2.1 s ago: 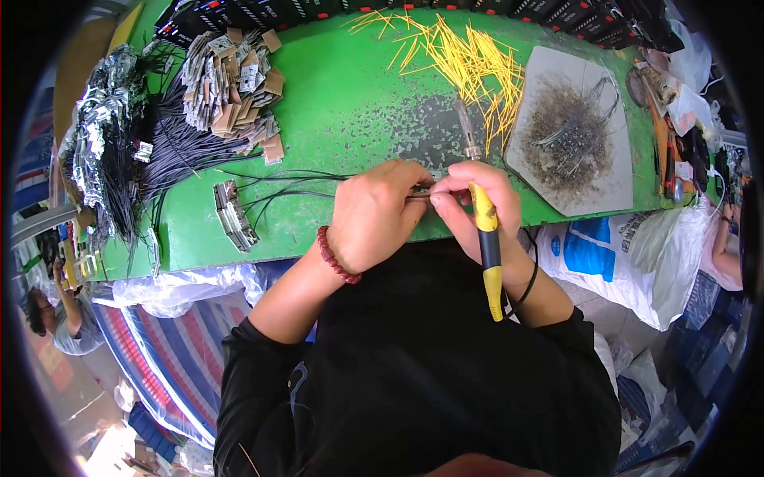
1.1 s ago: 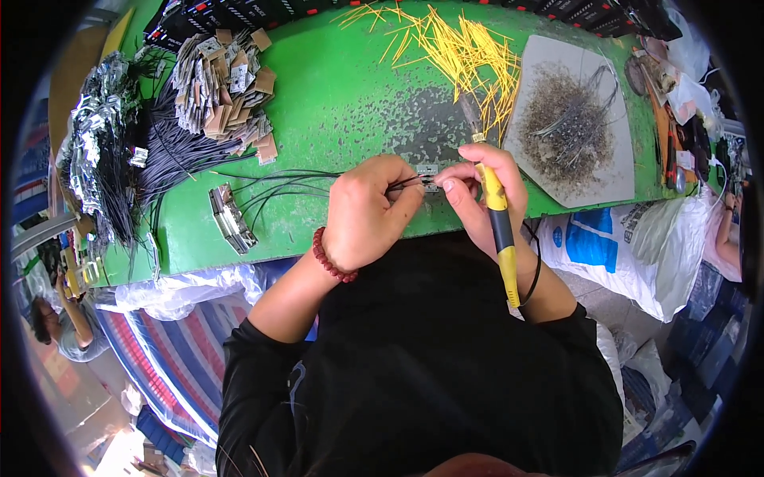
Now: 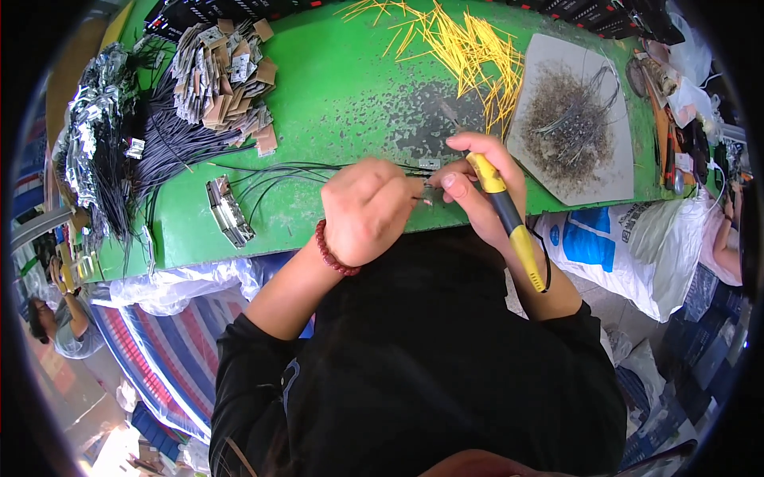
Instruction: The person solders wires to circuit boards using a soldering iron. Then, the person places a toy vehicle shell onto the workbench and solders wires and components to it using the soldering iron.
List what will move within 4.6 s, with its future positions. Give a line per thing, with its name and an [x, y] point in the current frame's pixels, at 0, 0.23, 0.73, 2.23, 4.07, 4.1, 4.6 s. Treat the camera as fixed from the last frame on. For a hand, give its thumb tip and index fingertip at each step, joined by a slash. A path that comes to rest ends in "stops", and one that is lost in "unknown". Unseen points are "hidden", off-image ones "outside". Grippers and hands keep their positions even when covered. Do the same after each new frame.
yellow and black soldering iron: [495, 191] [491, 190] [483, 203] [544, 217] [520, 220] stops
right hand: [441, 178]/[447, 142] [433, 187]/[440, 146] [431, 185]/[441, 156] [509, 200]/[513, 158] [483, 207]/[493, 193] stops

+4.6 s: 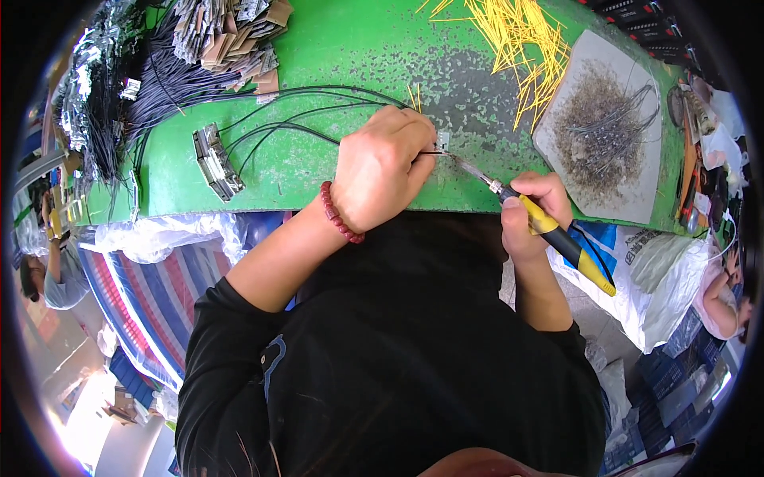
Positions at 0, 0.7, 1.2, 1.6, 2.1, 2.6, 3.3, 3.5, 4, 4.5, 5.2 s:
yellow and black soldering iron: [540, 221] [537, 217] [558, 229] [621, 258] [619, 248] [559, 226] [541, 211] [547, 213] [521, 198] [500, 185] [502, 189]
right hand: [502, 197]/[517, 185] [499, 190]/[509, 184] [525, 206]/[531, 198] [612, 231]/[616, 226] [610, 217]/[616, 216] [528, 205]/[534, 195] [503, 188]/[512, 181] [512, 189]/[520, 180] [483, 163]/[497, 124] [458, 154]/[469, 130] [462, 155]/[474, 132]

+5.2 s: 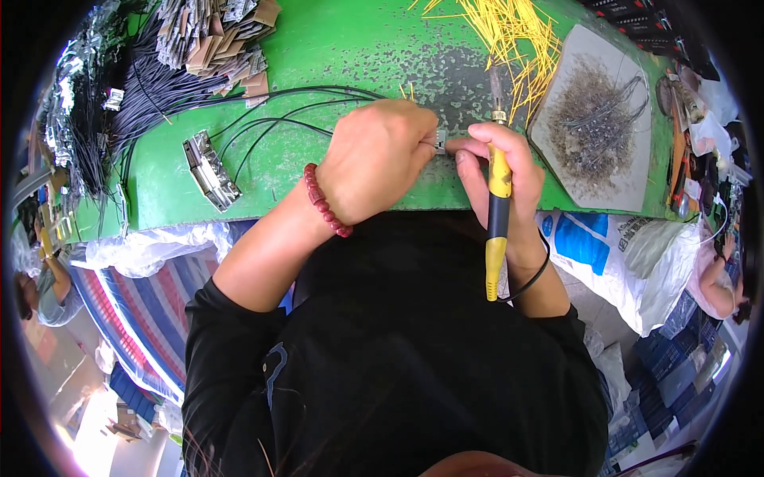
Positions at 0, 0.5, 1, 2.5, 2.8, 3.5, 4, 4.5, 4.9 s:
yellow and black soldering iron: [500, 185] [505, 185] [485, 173] [532, 210] [538, 212] [543, 213] [546, 212] [540, 204] [537, 201]
right hand: [458, 151]/[470, 129] [464, 152]/[475, 129] [450, 149]/[456, 119] [492, 186]/[506, 177] [498, 190]/[512, 178] [505, 191]/[516, 179] [509, 189]/[518, 177] [504, 182]/[512, 173] [502, 179]/[510, 172]

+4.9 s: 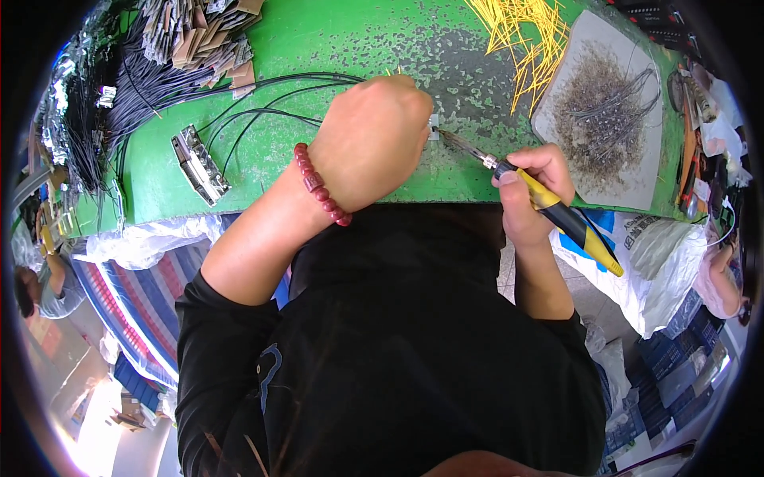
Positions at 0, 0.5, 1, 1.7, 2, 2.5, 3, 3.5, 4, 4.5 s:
yellow and black soldering iron: [541, 197] [543, 197] [551, 205] [549, 186] [558, 186] [557, 194] [718, 143] [590, 141] outside [516, 170]
black wires with silver light strip: [267, 107] [267, 107] [268, 109] [273, 127] [223, 143] stops
black toy vehicle shell: hidden hidden hidden hidden hidden hidden outside [448, 68] [369, 14] [373, 27]
left hand: [417, 123]/[402, 124] [419, 124]/[402, 123] [420, 125]/[401, 125] [424, 150]/[417, 139] unknown
right hand: [504, 172]/[512, 164] [502, 170]/[513, 161] [511, 177]/[525, 166] [518, 155]/[540, 142] [538, 156]/[547, 125] [543, 158]/[549, 134] unknown

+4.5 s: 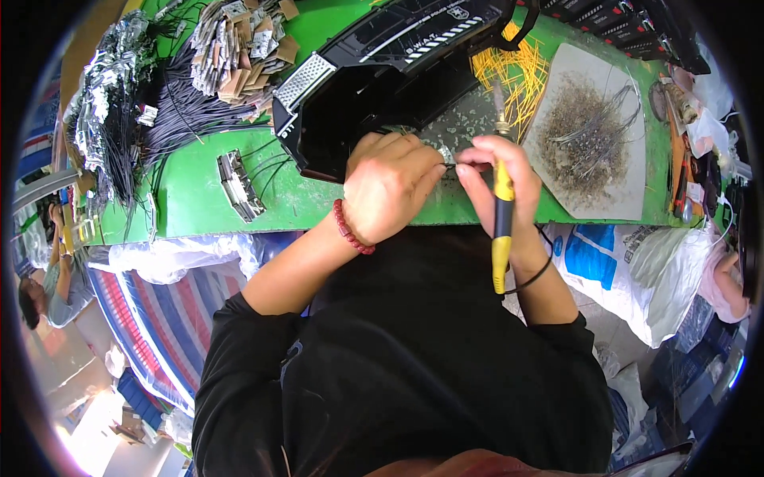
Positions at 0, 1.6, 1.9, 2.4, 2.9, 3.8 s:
yellow and black soldering iron: [504, 191] [497, 207] [510, 192] [498, 184] [473, 188] [629, 226]
black toy vehicle shell: [388, 74] [388, 74] [388, 74] [388, 74] [378, 87] [372, 88]
left hand: [437, 169]/[434, 165] [433, 169]/[428, 169] [433, 169]/[427, 169] [435, 166]/[430, 162] [431, 161]/[425, 159] [420, 157]/[417, 163]
right hand: [459, 165]/[475, 136] [460, 175]/[467, 157] [462, 169]/[477, 141] [464, 160]/[467, 134] [454, 170]/[448, 145] [625, 203]/[615, 173]

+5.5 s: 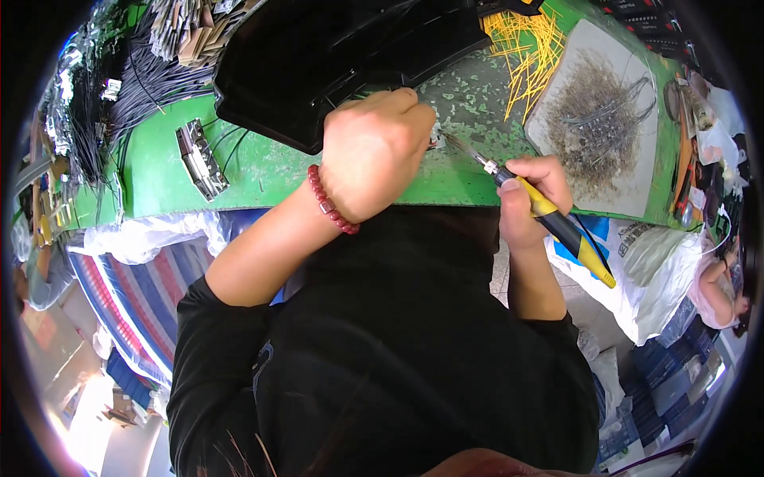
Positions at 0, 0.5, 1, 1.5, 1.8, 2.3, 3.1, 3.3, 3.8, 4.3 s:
yellow and black soldering iron: [540, 205] [546, 201] [546, 200] [548, 197] [546, 195] [537, 192] [539, 207] [542, 205] [544, 208] [499, 190]
right hand: [505, 178]/[512, 168] [513, 174]/[518, 164] [512, 175]/[516, 162] [510, 169]/[524, 161] [508, 169]/[520, 161] [497, 168]/[509, 158] [511, 185]/[534, 163] [511, 182]/[536, 161] [513, 187]/[531, 165] [462, 158]/[465, 140]

